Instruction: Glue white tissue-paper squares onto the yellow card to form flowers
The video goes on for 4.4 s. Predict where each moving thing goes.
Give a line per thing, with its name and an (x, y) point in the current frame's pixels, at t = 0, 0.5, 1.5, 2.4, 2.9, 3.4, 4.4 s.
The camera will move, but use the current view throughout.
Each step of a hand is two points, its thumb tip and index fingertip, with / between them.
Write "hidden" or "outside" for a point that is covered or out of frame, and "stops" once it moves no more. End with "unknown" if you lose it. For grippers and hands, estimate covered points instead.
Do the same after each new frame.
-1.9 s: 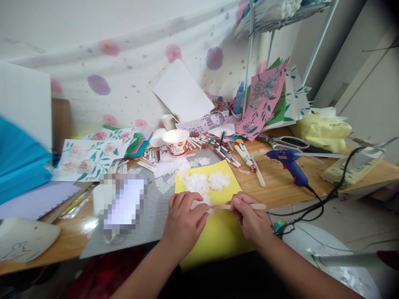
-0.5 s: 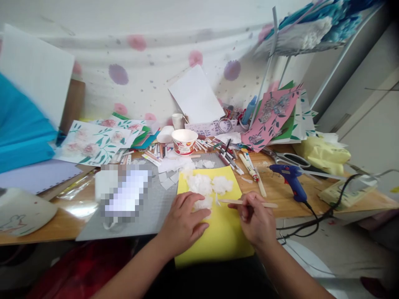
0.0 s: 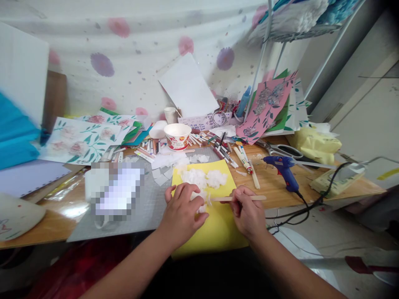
wooden craft stick: (238, 199) (233, 199) (233, 199) (238, 205) (224, 199) (224, 189) (224, 188)
left hand: (201, 209)/(201, 209) (194, 207)/(199, 211) (181, 196)/(188, 195) (187, 226)/(197, 208) (190, 224)/(198, 209) (189, 225)/(199, 209) (195, 228)/(204, 210)
right hand: (235, 189)/(235, 202) (229, 191)/(230, 205) (232, 189)/(232, 204) (239, 207)/(226, 205) (215, 193)/(213, 208) (220, 182)/(216, 196) (223, 178)/(221, 192)

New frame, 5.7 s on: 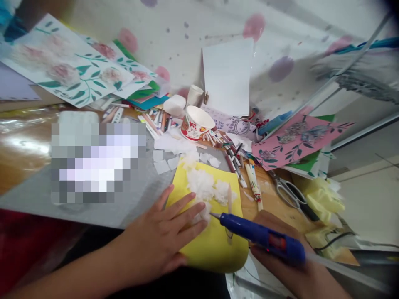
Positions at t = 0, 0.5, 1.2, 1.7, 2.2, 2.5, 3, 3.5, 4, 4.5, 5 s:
wooden craft stick: (230, 208) (230, 208) (230, 208) (230, 208) (230, 208) (230, 208) (230, 208) (224, 199) (250, 217) (238, 222) (281, 296)
blue hot glue gun: (265, 238) (254, 236) (241, 233) (260, 231) (299, 204) (299, 209) (300, 212) stops
white tissue-paper square: (161, 167) (161, 167) (161, 167) (161, 167) (161, 167) (161, 167) (161, 167) (162, 164) (186, 200) (211, 230) (205, 226)
left hand: (185, 251)/(208, 225) (185, 259)/(207, 227) (179, 256)/(206, 227) (183, 256)/(207, 227) (180, 241)/(201, 227) (172, 222)/(182, 215) (153, 172)/(159, 163) (153, 166)/(156, 170) (183, 195)/(181, 202) (209, 230)/(204, 230) (192, 216)/(195, 224)

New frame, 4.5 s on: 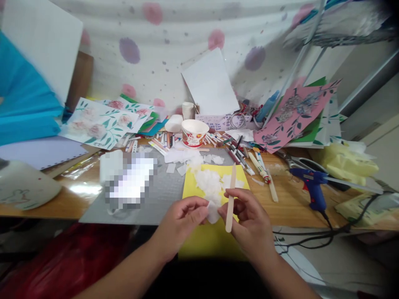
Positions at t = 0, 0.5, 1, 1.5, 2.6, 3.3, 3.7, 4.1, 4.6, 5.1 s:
wooden craft stick: (231, 199) (266, 243) (238, 234) (235, 226) (247, 208) (248, 210) (248, 205) (252, 202) (256, 199) (258, 202)
white tissue-paper square: hidden hidden hidden hidden hidden hidden hidden (181, 168) (196, 171) (215, 206)
left hand: (210, 210)/(210, 213) (202, 207)/(206, 213) (207, 205)/(209, 209) (206, 208)/(213, 210) (206, 212)/(212, 218) (205, 213)/(212, 220) (199, 207)/(208, 210) (175, 171)/(180, 167) (191, 170)/(194, 172) (207, 201)/(210, 206)
right hand: (221, 208)/(224, 193) (253, 235)/(249, 226) (235, 230)/(225, 227) (231, 222)/(224, 223) (249, 211)/(240, 208) (249, 212)/(239, 211) (252, 206)/(244, 204) (254, 201)/(247, 200) (259, 202)/(251, 201) (259, 201)/(249, 200)

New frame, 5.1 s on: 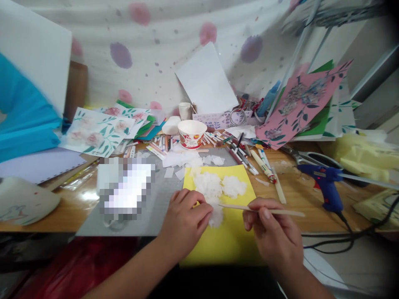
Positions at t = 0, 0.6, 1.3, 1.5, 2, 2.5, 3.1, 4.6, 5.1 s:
wooden craft stick: (261, 210) (227, 205) (252, 196) (254, 198) (256, 199) (256, 203) (251, 201) (219, 194) (261, 188)
white tissue-paper square: (215, 213) (212, 213) (212, 208) (213, 207) (215, 207) (216, 207) (220, 204) hidden hidden
left hand: (207, 208)/(210, 214) (201, 212)/(207, 211) (197, 209)/(203, 209) (197, 209)/(203, 210) (206, 220)/(214, 222) (211, 220)/(211, 219) (208, 209)/(212, 207) (202, 210)/(211, 210) (201, 207)/(208, 203)
right hand: (262, 208)/(251, 206) (223, 202)/(221, 209) (251, 193)/(245, 199) (257, 190)/(252, 197) (258, 188)/(254, 196) (259, 196)/(252, 201) (259, 192)/(253, 199) (212, 194)/(215, 207) (258, 180)/(250, 187)

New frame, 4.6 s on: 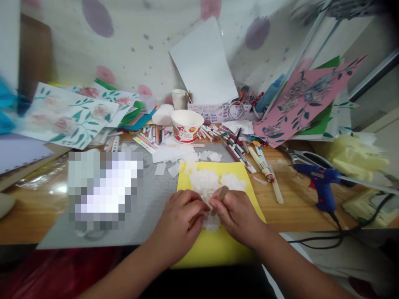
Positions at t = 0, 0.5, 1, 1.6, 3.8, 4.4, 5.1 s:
wooden craft stick: (219, 198) (265, 191) (269, 193) (247, 242) hidden hidden hidden
yellow card with white tissue flowers: (217, 213) (217, 213) (217, 213) (217, 213) (217, 213) (217, 213) (213, 198)
left hand: (198, 213)/(208, 213) (198, 210)/(204, 205) (185, 223)/(204, 220) (169, 257)/(183, 238) (88, 219)/(101, 208) (111, 218)/(119, 201) (149, 245)/(162, 234)
right hand: (212, 199)/(214, 212) (264, 183)/(252, 189) (269, 187)/(259, 189) (243, 243)/(231, 242) unknown

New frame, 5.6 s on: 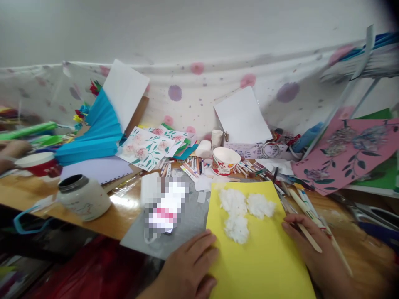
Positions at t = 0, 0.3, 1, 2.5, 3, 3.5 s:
wooden craft stick: (305, 233) (297, 232) (305, 241) (327, 266) (322, 260) (316, 254)
yellow card with white tissue flowers: (252, 239) (250, 249) (244, 231) (245, 234) stops
left hand: (204, 275)/(218, 254) (207, 270)/(219, 252) (209, 248)/(214, 237) (202, 255)/(213, 247) (202, 256)/(214, 251) (205, 258)/(215, 249)
right hand: (280, 222)/(285, 223) (279, 221)/(279, 219) (286, 233)/(285, 227) (305, 256)/(303, 251) unknown

